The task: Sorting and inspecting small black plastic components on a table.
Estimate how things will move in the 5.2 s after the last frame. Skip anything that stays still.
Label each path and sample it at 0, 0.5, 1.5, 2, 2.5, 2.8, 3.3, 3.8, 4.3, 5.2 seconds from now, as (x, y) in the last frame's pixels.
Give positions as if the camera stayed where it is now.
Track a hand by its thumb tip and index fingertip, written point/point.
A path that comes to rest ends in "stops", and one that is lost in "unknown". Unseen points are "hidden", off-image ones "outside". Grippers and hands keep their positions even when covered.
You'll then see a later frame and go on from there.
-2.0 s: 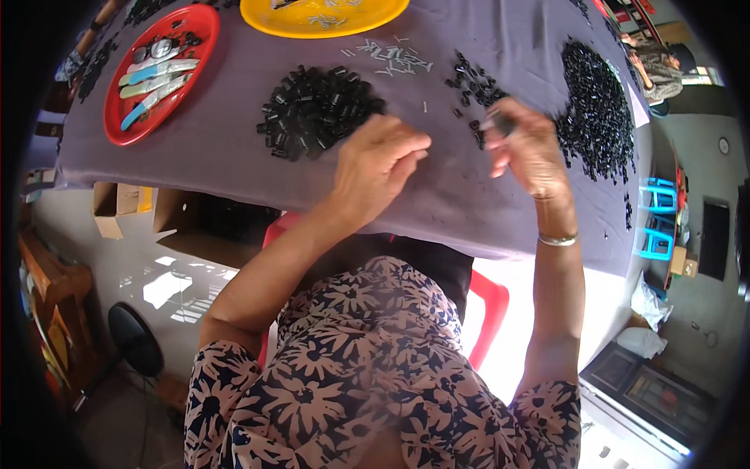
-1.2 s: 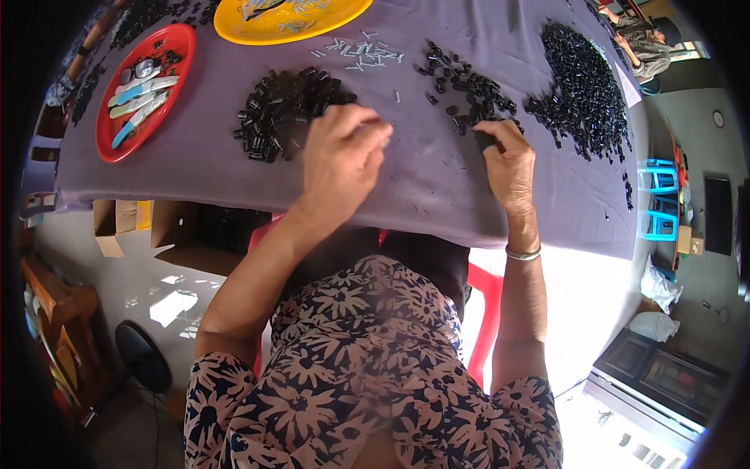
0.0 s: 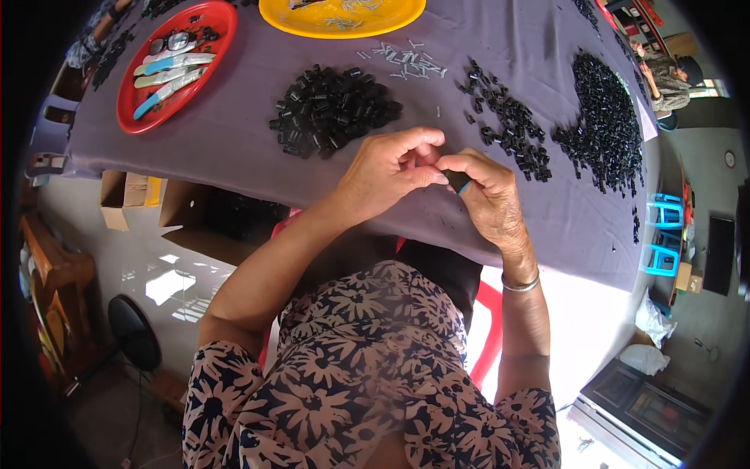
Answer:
small black plastic piece: hidden hidden (424, 132) (418, 132) (420, 129) (429, 136) (431, 140) (432, 137) (430, 138) (436, 148)
small grey metal pin: (438, 111) (438, 111) (431, 132) (428, 130) (424, 127) (433, 135) (437, 140) (439, 136) (439, 137) hidden
left hand: (436, 175)/(441, 144) (427, 152)/(430, 140) (424, 140)/(424, 132) (421, 141)/(422, 131) (419, 138)/(422, 128) (426, 145)/(430, 134) (427, 146)/(434, 136) (426, 144)/(434, 133) (423, 145)/(435, 133) (431, 152)/(435, 114)
right hand: (458, 178)/(443, 166) (467, 130)/(452, 120) (443, 132)/(438, 124) (450, 134)/(429, 120) (509, 133)/(500, 112) (512, 136)/(496, 120) (500, 134)/(491, 122) (462, 142)/(453, 126) (470, 144)/(454, 127) (476, 152)/(451, 137)

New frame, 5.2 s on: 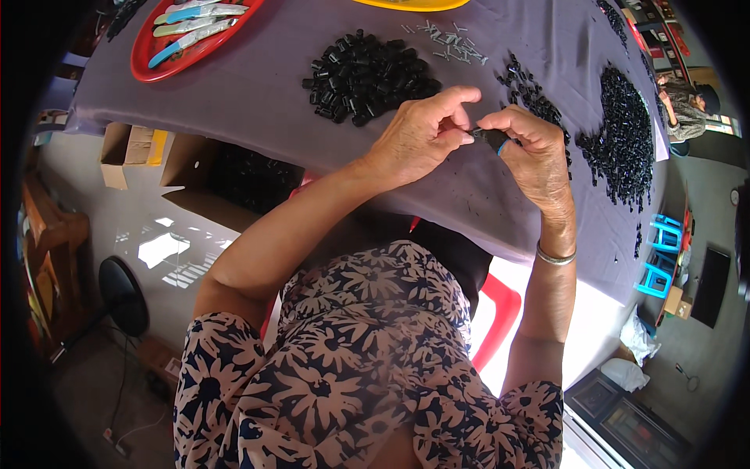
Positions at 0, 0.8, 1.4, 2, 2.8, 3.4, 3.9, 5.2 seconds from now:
small black plastic piece: (470, 132) (467, 152) (452, 150) (450, 154) hidden hidden hidden hidden
small black plastic piece: (478, 134) (472, 155) (457, 152) (455, 156) hidden hidden hidden hidden
small black plastic piece: hidden hidden hidden hidden (525, 141) (495, 133) (468, 126) (471, 135)
left hand: (465, 136)/(475, 99) (462, 158)/(487, 124) (450, 158)/(473, 118) (440, 155)/(467, 126) (456, 139)/(467, 129) (459, 158)/(469, 146) (465, 141)/(467, 121) (468, 142)/(470, 132)
right hand: (508, 144)/(486, 124) (481, 158)/(474, 148) (464, 153)/(460, 151) (456, 153)/(457, 158) (592, 176)/(566, 193) (519, 121)/(507, 103) (483, 143)/(472, 121) (507, 87)/(487, 72)

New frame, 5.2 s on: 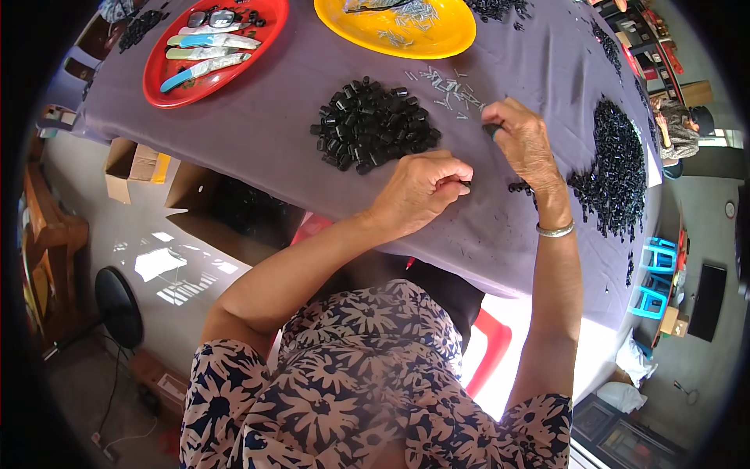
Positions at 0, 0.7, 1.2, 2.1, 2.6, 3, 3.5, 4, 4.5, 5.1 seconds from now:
small black plastic piece: (466, 183) (466, 181) (465, 172) (464, 174) (457, 169) (458, 171) (462, 173) (462, 170) (461, 173) (464, 179)
left hand: (463, 189)/(465, 179) (464, 188)/(467, 178) (462, 179)/(464, 171) (459, 181)/(459, 171) (455, 174)/(458, 167) (455, 177)/(456, 169) (457, 179)/(459, 170) (458, 178)/(463, 167) (456, 180)/(458, 171) (461, 185)/(465, 154)
right hand: (503, 132)/(484, 118) (485, 116)/(475, 106) (492, 137)/(487, 127) (473, 174)/(474, 164) (473, 180)/(465, 165) (521, 179)/(513, 160) (514, 153)/(509, 140) (485, 174)/(484, 161) (479, 177)/(477, 164) (477, 179)/(474, 166)

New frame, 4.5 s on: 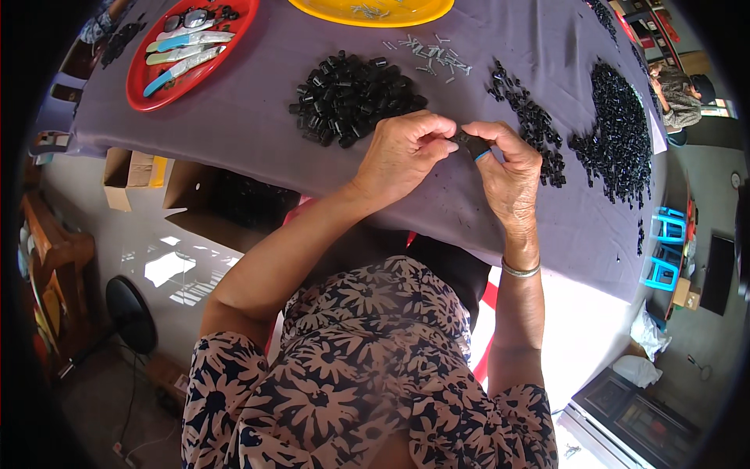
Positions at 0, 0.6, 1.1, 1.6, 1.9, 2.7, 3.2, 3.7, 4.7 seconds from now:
small black plastic piece: (452, 138) (455, 144) (458, 145) (457, 145) hidden hidden (454, 165) hidden hidden
small black plastic piece: (461, 137) (461, 141) (463, 141) (462, 143) hidden hidden (459, 166) hidden hidden
small black plastic piece: hidden hidden hidden hidden hidden (492, 91) (492, 91) (492, 91) (450, 144)
left hand: (448, 147)/(449, 137) (453, 151)/(454, 118) (455, 154)/(464, 116) (457, 155)/(462, 111) (453, 172)/(474, 133) (449, 179)/(474, 133) (449, 171)/(464, 142) (399, 110)/(418, 88) (452, 149)/(452, 135)
right hand: (472, 142)/(469, 128) (470, 144)/(465, 130) (472, 144)/(468, 128) (477, 150)/(467, 131) (475, 176)/(468, 165) (463, 171)/(461, 172) (465, 168)/(463, 170) (525, 106)/(508, 88) (491, 131)/(475, 107)

